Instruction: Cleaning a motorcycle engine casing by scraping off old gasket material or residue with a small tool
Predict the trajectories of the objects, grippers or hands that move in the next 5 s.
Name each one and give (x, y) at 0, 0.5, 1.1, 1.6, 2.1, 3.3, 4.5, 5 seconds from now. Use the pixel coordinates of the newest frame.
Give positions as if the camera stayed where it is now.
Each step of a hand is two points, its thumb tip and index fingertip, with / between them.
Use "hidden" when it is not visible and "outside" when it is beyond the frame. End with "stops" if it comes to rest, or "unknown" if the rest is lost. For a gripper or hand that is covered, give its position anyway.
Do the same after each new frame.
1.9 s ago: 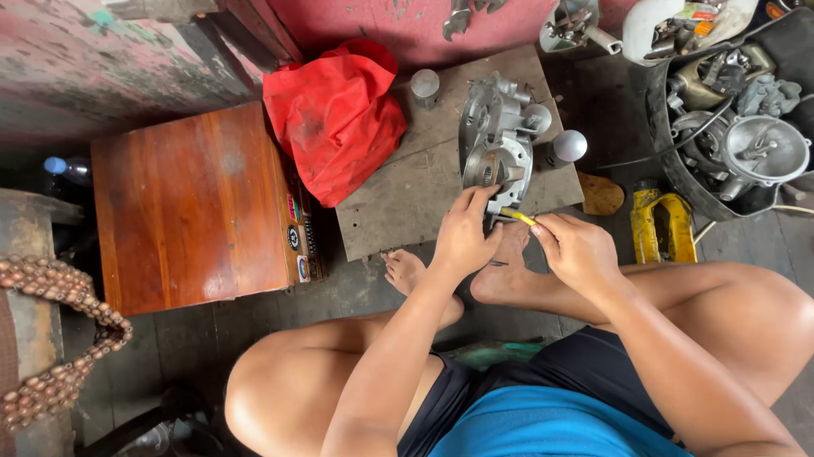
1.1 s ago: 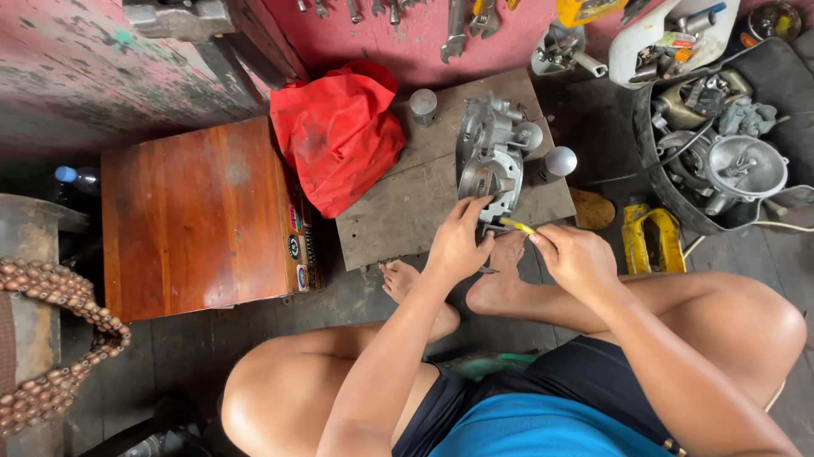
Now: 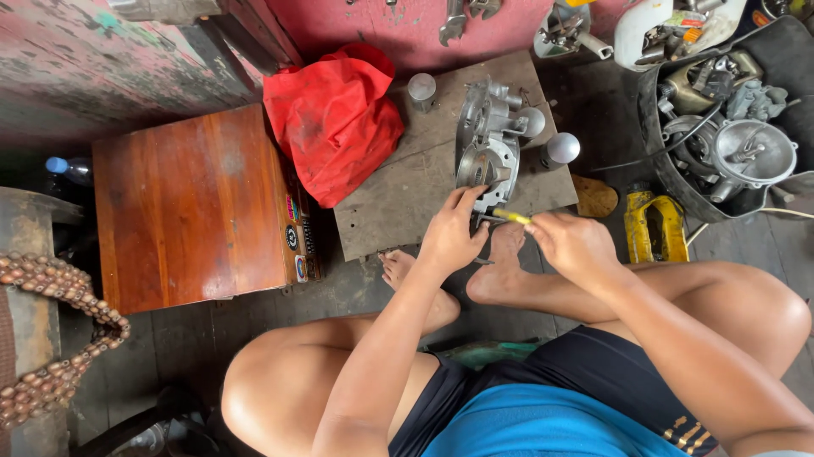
right hand: (531, 230)/(531, 225) (539, 220)/(536, 218) (543, 213)/(542, 212) (501, 233)/(497, 236) (510, 220)/(505, 232) (514, 234)/(514, 247) (518, 225)/(529, 227) (521, 226)/(541, 231)

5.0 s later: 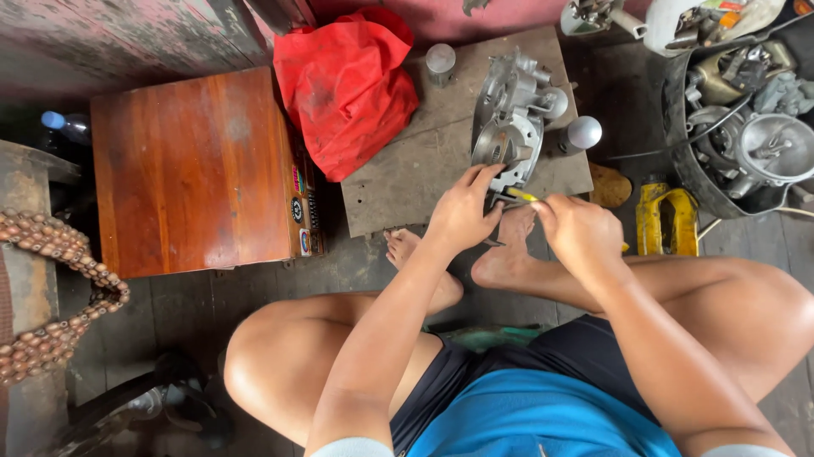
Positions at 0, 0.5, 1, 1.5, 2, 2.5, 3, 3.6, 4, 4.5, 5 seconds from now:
yellow scraper blade: (529, 198) (536, 202) (511, 189) (517, 190) (515, 195) (537, 196) (542, 156) (514, 197) (518, 199) (530, 208) (565, 198)
silver engine casing: (509, 123) (502, 124) (498, 119) (489, 121) (501, 119) (505, 119) (509, 123) (512, 123) (511, 127) (520, 132) (509, 126)
left hand: (499, 206)/(502, 167) (485, 206)/(488, 164) (490, 207)/(489, 165) (485, 204)/(480, 163) (495, 203)/(495, 164) (499, 203)/(497, 165) (508, 207)/(498, 164) (519, 213)/(505, 169) (525, 215)/(513, 170) (524, 223)/(520, 178) (516, 209)/(500, 165)
right hand: (536, 209)/(555, 216) (543, 211)/(539, 207) (527, 185)/(521, 186) (530, 196)/(523, 193) (531, 196)/(532, 201) (550, 202)/(546, 202) (536, 161)/(544, 155) (525, 200)/(534, 208) (534, 201)/(538, 208) (542, 212)/(551, 227) (568, 206)/(569, 198)

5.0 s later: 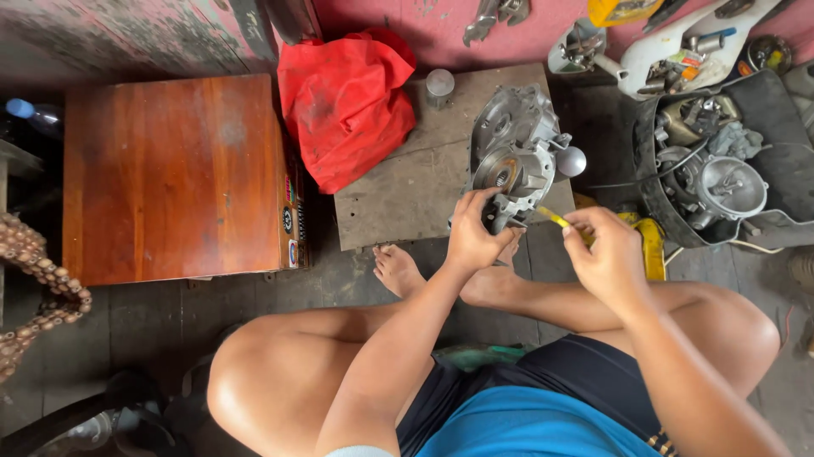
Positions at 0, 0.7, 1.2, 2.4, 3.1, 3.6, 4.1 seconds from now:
yellow scraper blade: (562, 222) (497, 214) (518, 221) (520, 222) (545, 207) (521, 196) (507, 219)
silver engine casing: (511, 152) (487, 145) (490, 147) (499, 148) (494, 148) stops
left hand: (515, 230)/(500, 188) (514, 237)/(493, 184) (513, 231)/(498, 185) (506, 234)/(497, 186) (490, 227)/(484, 183) stops
right hand: (565, 229)/(566, 223) (518, 230)/(520, 228) (527, 224)/(531, 221) (530, 224)/(525, 224) (549, 213)/(550, 207) (525, 199)/(531, 202) (503, 222)/(515, 222)

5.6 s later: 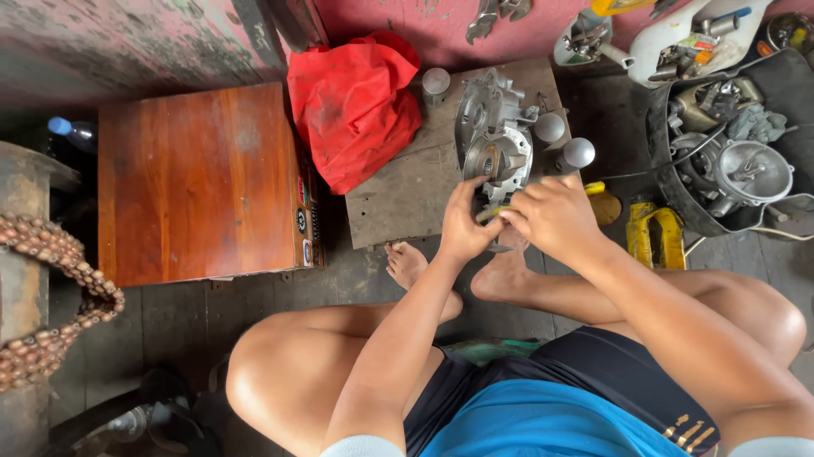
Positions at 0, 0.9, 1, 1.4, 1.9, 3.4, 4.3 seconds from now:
yellow scraper blade: (501, 209) (543, 213) (553, 216) (528, 217) (527, 215) (501, 204) (529, 203)
left hand: (504, 215)/(489, 175) (501, 230)/(487, 176) (499, 220)/(485, 175) (490, 219)/(480, 176) (485, 219)/(475, 177) (486, 221)/(474, 176) (498, 228)/(482, 177)
right hand: (504, 213)/(522, 211) (541, 218)/(559, 225) (555, 223)/(569, 229) (537, 228)/(543, 233) (534, 226)/(546, 233) (510, 206)/(524, 212) (526, 206)/(543, 206)

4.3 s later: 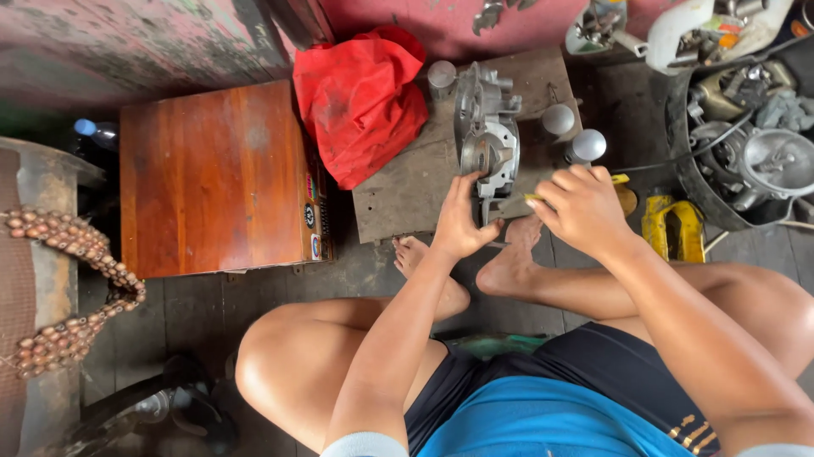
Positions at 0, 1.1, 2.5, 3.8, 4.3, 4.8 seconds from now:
yellow scraper blade: (532, 198) (525, 158) (516, 160) (503, 198) (507, 185) (505, 203)
right hand: (528, 201)/(546, 201) (533, 167)/(547, 169) (524, 168)/(539, 169) (504, 201)/(518, 206) (513, 189)/(524, 192) (504, 209)/(520, 210)

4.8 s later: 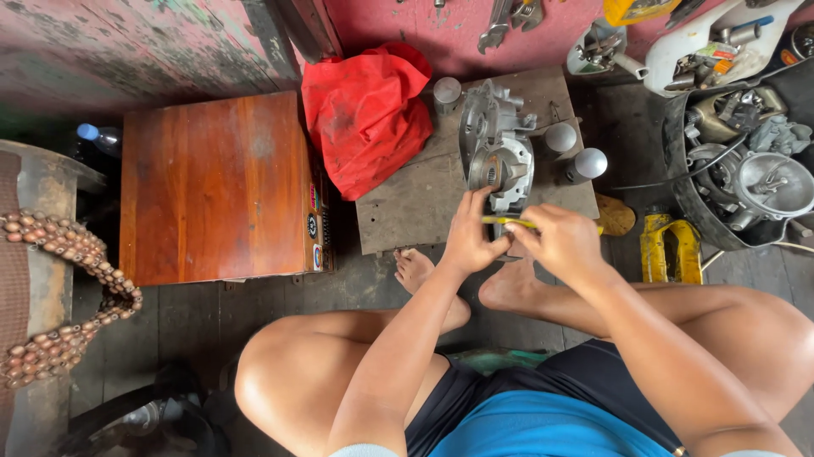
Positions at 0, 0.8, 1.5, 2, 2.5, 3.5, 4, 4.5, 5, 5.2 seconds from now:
yellow scraper blade: (511, 221) (548, 221) (537, 228) (524, 225) (519, 221) (535, 225) (540, 240) (549, 245) (532, 227) (536, 248)
right hand: (510, 227)/(526, 229) (552, 234)/(552, 233) (539, 241)/(530, 218) (528, 240)/(522, 213) (519, 232)/(517, 205) (535, 238)/(531, 211) (540, 252)/(537, 223) (547, 260)/(548, 227) (530, 244)/(530, 207) (537, 265)/(537, 231)

